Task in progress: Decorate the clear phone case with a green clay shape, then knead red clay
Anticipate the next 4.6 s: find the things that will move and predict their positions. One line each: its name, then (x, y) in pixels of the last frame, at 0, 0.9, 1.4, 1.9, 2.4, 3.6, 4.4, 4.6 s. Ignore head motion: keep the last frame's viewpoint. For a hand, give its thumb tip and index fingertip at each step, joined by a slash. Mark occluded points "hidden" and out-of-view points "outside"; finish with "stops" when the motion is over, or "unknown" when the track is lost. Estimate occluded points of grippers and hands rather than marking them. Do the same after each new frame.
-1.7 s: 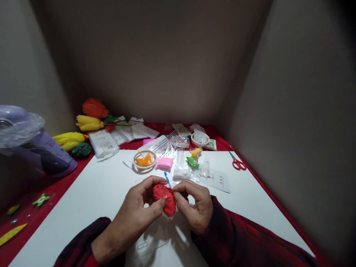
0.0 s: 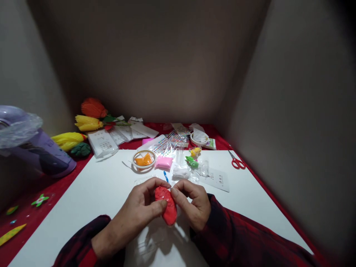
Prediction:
left hand: (171, 200)/(171, 193) (167, 190)/(167, 187) (165, 192)/(166, 197) (162, 194)/(163, 200) stops

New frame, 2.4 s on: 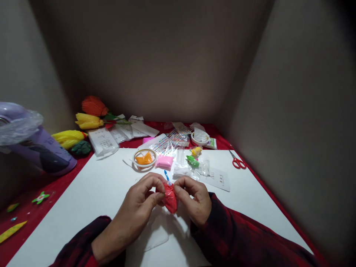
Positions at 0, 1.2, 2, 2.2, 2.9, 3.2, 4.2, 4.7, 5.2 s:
left hand: (164, 192)/(165, 200) (163, 193)/(166, 199) (164, 194)/(166, 200) (164, 194)/(166, 199) (163, 194)/(166, 199) (163, 193)/(167, 197) (163, 194)/(166, 199) (163, 193)/(166, 197) (167, 188)/(167, 189)

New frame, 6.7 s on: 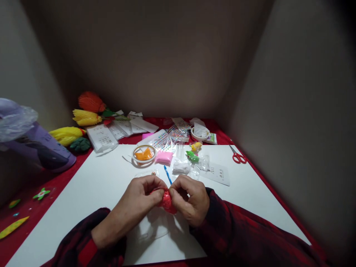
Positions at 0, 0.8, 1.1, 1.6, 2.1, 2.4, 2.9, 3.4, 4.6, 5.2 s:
red clay in clear plastic wrap: (167, 202) (167, 201) (167, 202) (167, 203) (165, 200) (167, 203) (163, 198) (163, 191) (166, 193) (166, 195)
left hand: (166, 192)/(168, 194) (167, 189)/(166, 193) (168, 192)/(167, 193) (169, 190)/(166, 196) (170, 180)/(162, 194) (171, 188)/(165, 196) (167, 178)/(161, 191) (163, 173)/(161, 187) (160, 173)/(160, 189) (159, 172)/(157, 188)
right hand: (173, 191)/(174, 198) (173, 191)/(174, 198) (173, 191)/(173, 198) (172, 191)/(174, 199) (172, 190)/(173, 199) (171, 191)/(173, 199) (171, 190)/(171, 197) (169, 193)/(167, 189) (167, 196)/(170, 192) (167, 201)/(170, 197)

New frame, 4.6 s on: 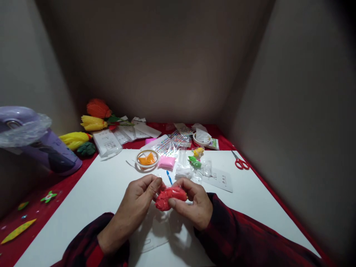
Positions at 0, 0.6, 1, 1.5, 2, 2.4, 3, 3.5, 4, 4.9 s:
left hand: (164, 178)/(164, 193) (163, 177)/(161, 193) (168, 186)/(166, 196) (163, 178)/(161, 190) (164, 182)/(166, 190) (164, 181)/(164, 189) (165, 185)/(168, 189) (166, 184)/(166, 190) (167, 189)/(167, 196) (164, 182)/(160, 200)
right hand: (171, 201)/(174, 197) (171, 206)/(174, 202) (172, 205)/(174, 201) (173, 202)/(176, 199) (173, 199)/(176, 196) (173, 197)/(176, 194) (174, 197)/(176, 194) (174, 197)/(177, 194) stops

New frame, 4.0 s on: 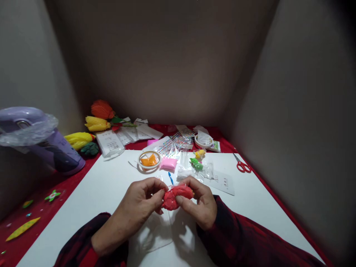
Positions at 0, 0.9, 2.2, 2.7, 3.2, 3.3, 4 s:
left hand: (170, 190)/(170, 197) (167, 183)/(163, 201) (167, 184)/(170, 191) (168, 187)/(166, 199) (163, 181)/(165, 190) (165, 184)/(167, 189) (166, 186)/(166, 196)

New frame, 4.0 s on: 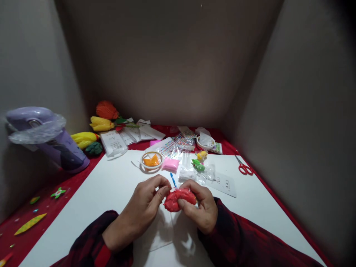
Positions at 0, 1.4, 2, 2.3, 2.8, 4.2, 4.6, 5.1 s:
red clay in clear plastic wrap: (180, 200) (182, 193) (186, 188) (191, 179) (212, 169) (212, 170) (212, 170) (211, 173)
left hand: (169, 185)/(169, 195) (162, 185)/(170, 183) (161, 174)/(158, 184) (172, 193)/(171, 190) (196, 183)/(199, 184) (229, 201)/(227, 216) (228, 205)/(222, 206) (201, 177)/(196, 185)
right hand: (181, 200)/(179, 199) (182, 194)/(182, 192) (186, 187)/(186, 188) (192, 178)/(192, 180) (211, 169)/(209, 169) (212, 169)/(210, 169) (211, 169)/(209, 168) (211, 172)/(207, 171)

